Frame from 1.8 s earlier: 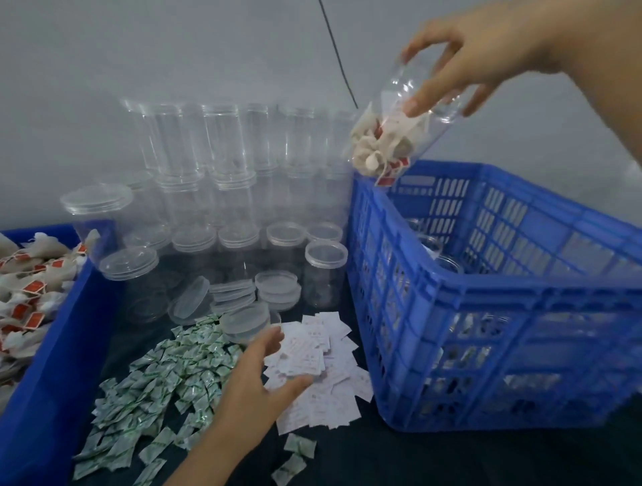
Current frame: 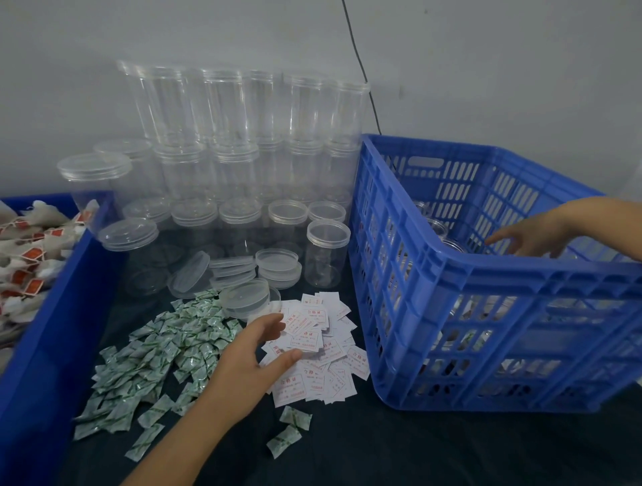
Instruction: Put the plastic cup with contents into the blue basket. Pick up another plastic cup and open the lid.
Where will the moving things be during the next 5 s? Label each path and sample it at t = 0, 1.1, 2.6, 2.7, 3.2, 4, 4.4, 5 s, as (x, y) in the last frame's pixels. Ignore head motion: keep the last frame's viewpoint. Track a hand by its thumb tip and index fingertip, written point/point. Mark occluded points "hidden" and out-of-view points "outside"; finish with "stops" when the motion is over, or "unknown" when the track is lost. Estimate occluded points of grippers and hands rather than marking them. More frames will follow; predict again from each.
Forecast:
clear plastic cup: (110, 200) (100, 202) (185, 323) (192, 330) (198, 361) (183, 374) stops
clear plastic lid: (94, 165) (86, 163) (204, 300) (212, 311) (231, 354) (216, 358) (211, 355) (219, 366)
left hand: (300, 355)/(285, 312) (172, 324)/(182, 325) (224, 361)/(153, 289) (225, 377)/(163, 312) (172, 352)/(193, 320) (198, 428)/(203, 327) (185, 418)/(185, 318) (162, 409)/(174, 355)
right hand: (497, 277)/(475, 246) (115, 231)/(144, 198) (162, 349)/(223, 290) (168, 354)/(228, 302) (233, 296)/(224, 343) (220, 383)/(206, 314) (207, 423)/(212, 297) (199, 365)/(207, 339)

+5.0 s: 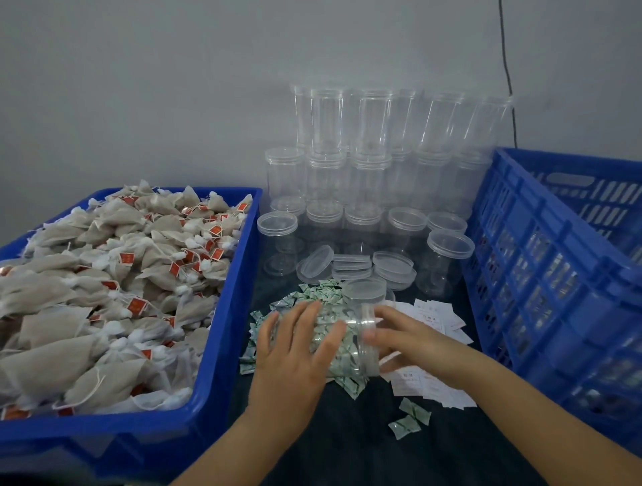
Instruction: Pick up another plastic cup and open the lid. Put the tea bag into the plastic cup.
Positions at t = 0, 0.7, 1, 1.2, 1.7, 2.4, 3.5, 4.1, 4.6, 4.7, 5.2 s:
clear plastic cup: (333, 341) (336, 340) (333, 336) (331, 336) (334, 332) (323, 339) (264, 377) (266, 375) (267, 377) (266, 377) (271, 379)
clear plastic lid: (369, 340) (413, 248) (392, 258) stops
tea bag with red tag: hidden hidden hidden hidden hidden hidden hidden (210, 262) (219, 250) (231, 265) (268, 354)
left hand: (310, 366)/(332, 322) (361, 382)/(323, 312) (363, 382)/(318, 309) (361, 382)/(314, 309) (368, 382)/(313, 306) (334, 378)/(302, 296) (205, 277)/(212, 267) (213, 269)/(214, 265) (215, 255)/(214, 252) (226, 268)/(228, 264) (269, 345)/(273, 341)
right hand: (351, 335)/(349, 317) (394, 262)/(424, 229) (376, 254)/(413, 249) (375, 255)/(415, 253) (380, 262)/(400, 250) (303, 387)/(328, 305) (245, 424)/(267, 326) (246, 419)/(267, 326) (247, 421)/(269, 333) (247, 422)/(269, 334) (247, 414)/(268, 327)

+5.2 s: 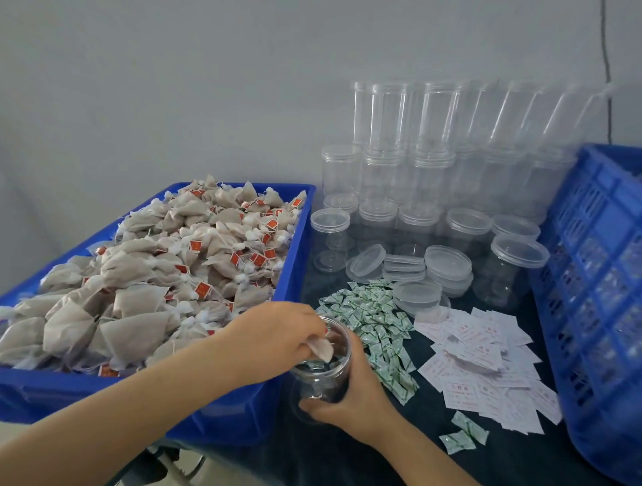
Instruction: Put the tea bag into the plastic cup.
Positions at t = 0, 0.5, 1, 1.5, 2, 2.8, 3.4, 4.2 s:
tea bag with red tag: (320, 348) (316, 391) (315, 393) stops
tea bag with red tag: hidden hidden hidden hidden (223, 241) (248, 221) (268, 195) (316, 331)
left hand: (321, 339)/(324, 336) (325, 377)/(328, 362) (308, 258)/(309, 255) (215, 266)/(221, 235) (222, 261)/(229, 255) (245, 220)/(245, 224) (254, 186)/(264, 183) (308, 315)/(312, 321)

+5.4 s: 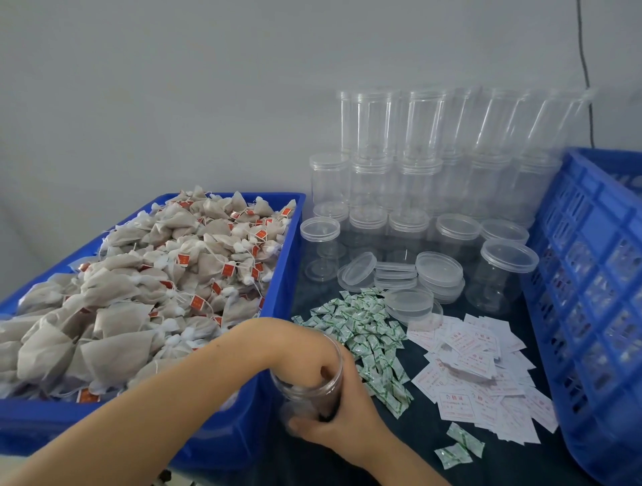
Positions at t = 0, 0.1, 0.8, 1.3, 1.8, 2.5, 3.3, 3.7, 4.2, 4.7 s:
tea bag with red tag: hidden hidden hidden hidden (241, 306) (253, 271) (309, 352) (317, 364) (318, 386) (316, 402)
left hand: (317, 378)/(323, 391) (311, 360)/(331, 378) (238, 295)/(243, 294) (257, 310)/(257, 301) (251, 306)/(257, 305) (257, 264)/(253, 271) (307, 341)/(318, 342) (298, 339)/(307, 346) (316, 360)/(315, 366) (313, 384)/(314, 385)
right hand: (285, 421)/(313, 335) (288, 420)/(312, 336) (285, 418)/(312, 338) (286, 419)/(313, 339) (285, 421)/(313, 342) (284, 422)/(313, 341) (289, 418)/(309, 348) (289, 417)/(312, 342) stops

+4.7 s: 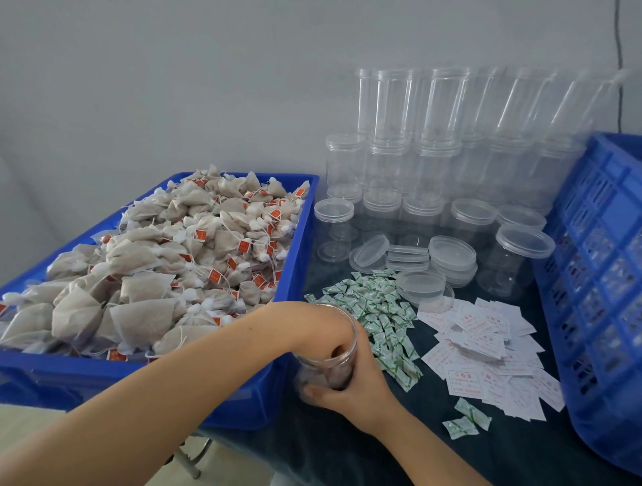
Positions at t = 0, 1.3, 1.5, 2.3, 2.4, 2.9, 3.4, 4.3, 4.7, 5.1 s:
tea bag with red tag: hidden hidden hidden hidden hidden hidden (237, 239) (309, 293) (325, 317) (336, 332)
left hand: (326, 356)/(327, 357) (260, 225)/(261, 214) (256, 225)/(257, 204) (239, 240)/(245, 234) (241, 241)/(250, 226) (237, 247)/(246, 240) (251, 247)/(246, 222) (328, 307)/(319, 289) (339, 325)/(333, 305) (339, 326)/(335, 302)

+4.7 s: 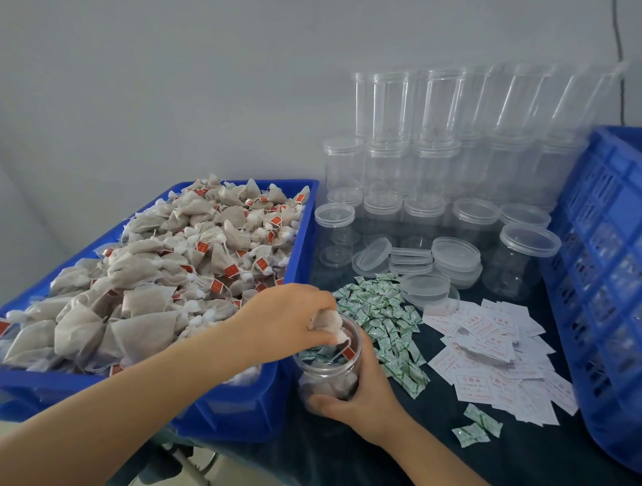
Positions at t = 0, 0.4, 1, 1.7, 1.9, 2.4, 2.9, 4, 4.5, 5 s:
tea bag with red tag: (328, 326) (339, 340) (335, 368) (335, 379) (334, 379) (333, 368) (333, 365) (335, 367) hidden hidden
tea bag with red tag: hidden hidden hidden hidden hidden hidden (215, 244) (277, 250) (341, 327) (329, 339)
left hand: (342, 334)/(336, 312) (343, 334)/(338, 309) (336, 325)/(332, 335) (342, 365)/(336, 369) (343, 371)/(339, 371) (281, 257)/(290, 263) (225, 273)/(239, 256) (288, 241)/(271, 236) (345, 315)/(344, 297) (333, 316)/(339, 306)
right hand: (307, 398)/(335, 319) (309, 396)/(333, 318) (309, 396)/(331, 324) (306, 398)/(333, 319) (305, 398)/(333, 319) (305, 402)/(332, 328) (302, 405)/(333, 327) (305, 404)/(333, 325) (307, 409)/(328, 338) (307, 397)/(330, 321)

